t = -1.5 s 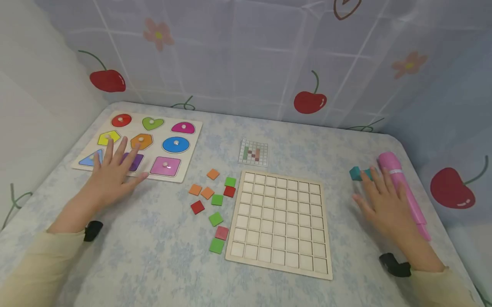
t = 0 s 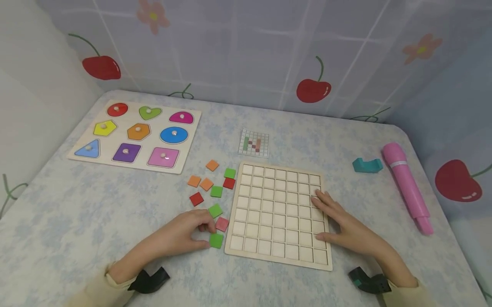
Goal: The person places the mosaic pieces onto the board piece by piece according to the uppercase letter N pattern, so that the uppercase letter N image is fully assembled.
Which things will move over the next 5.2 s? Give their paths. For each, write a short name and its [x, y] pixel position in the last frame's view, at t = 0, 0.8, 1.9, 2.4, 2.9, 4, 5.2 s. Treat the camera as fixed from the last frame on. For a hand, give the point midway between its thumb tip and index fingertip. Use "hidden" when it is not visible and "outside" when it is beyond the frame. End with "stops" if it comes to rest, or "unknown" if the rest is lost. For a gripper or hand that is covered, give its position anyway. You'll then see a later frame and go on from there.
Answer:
green square tile: [216, 241] [251, 222] [252, 231] stops
green square tile: [215, 211] [215, 211] [215, 211] [216, 211] [216, 211] [248, 208] [253, 218]
left hand: [215, 240] [253, 219] [253, 229] [236, 212] [217, 209] [249, 205] [250, 205]

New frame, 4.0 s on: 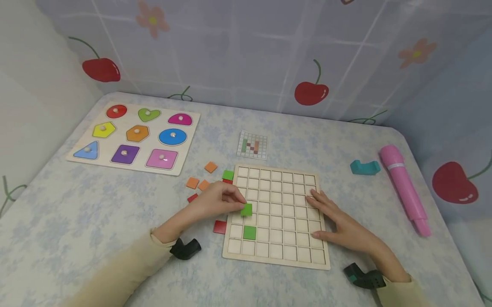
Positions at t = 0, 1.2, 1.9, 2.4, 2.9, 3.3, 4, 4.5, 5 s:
green square tile: [246, 210] [251, 219] stops
green square tile: hidden hidden [215, 193] [216, 193] [226, 190] [252, 202] [252, 207] stops
left hand: [246, 206] [248, 207] [218, 189] [218, 193] [230, 186] [255, 198] [255, 203] [209, 170] [210, 173]

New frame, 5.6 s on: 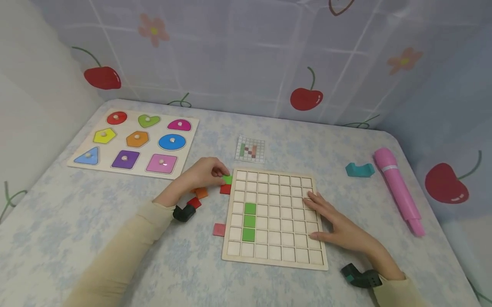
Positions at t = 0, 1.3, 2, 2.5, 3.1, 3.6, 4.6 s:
green square tile: [227, 180] [251, 193] stops
red square tile: [194, 203] [194, 203] [194, 203] [194, 203] [195, 204] [196, 206] [235, 195]
left hand: [229, 179] [253, 188] [253, 196] [212, 190] [195, 205] [195, 206] [237, 196]

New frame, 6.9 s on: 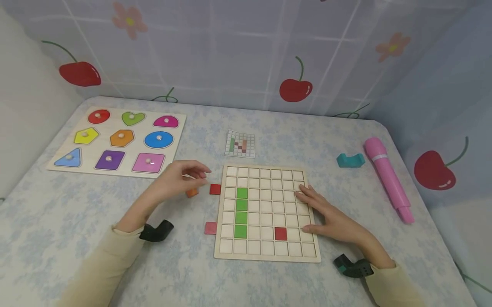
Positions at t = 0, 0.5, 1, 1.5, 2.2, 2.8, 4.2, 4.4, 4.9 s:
orange square tile: hidden [181, 185] [183, 187] [229, 185] [279, 214] [281, 220] stops
orange square tile: [191, 193] [191, 193] [191, 193] [191, 193] [191, 193] [191, 193] [199, 195] [201, 193] [269, 197]
left hand: [212, 179] [184, 184] [186, 188] [231, 182] [281, 211] [279, 214] [200, 194] [204, 190] [269, 194]

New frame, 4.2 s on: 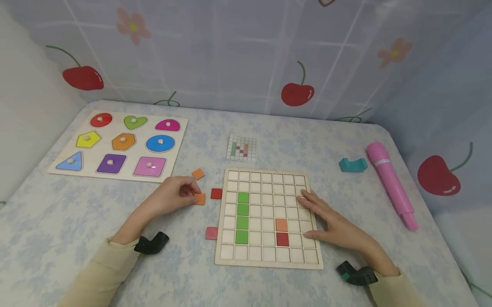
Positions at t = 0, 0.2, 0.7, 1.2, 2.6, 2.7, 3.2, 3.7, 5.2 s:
orange square tile: [200, 199] [202, 197] [271, 201] [280, 209] stops
orange square tile: [198, 174] [198, 174] [198, 174] [198, 174] [198, 174] [198, 175] [203, 180] [220, 179] [279, 200]
left hand: [201, 198] [205, 194] [271, 198] [281, 205] [203, 174] [203, 176] [205, 179] [222, 176] [270, 188]

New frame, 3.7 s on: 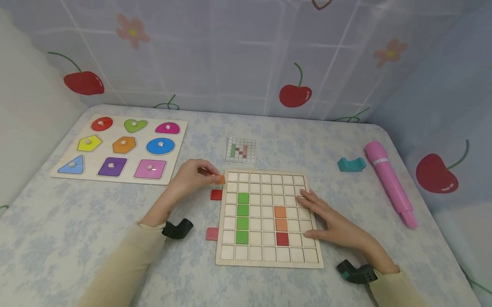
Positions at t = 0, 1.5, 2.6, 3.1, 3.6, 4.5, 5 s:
red square tile: [212, 234] [212, 234] [209, 232] [232, 216] [268, 221] stops
orange square tile: [220, 180] [279, 200] stops
left hand: [222, 177] [269, 188] [211, 231] [233, 213] [267, 216] [237, 191] [220, 195]

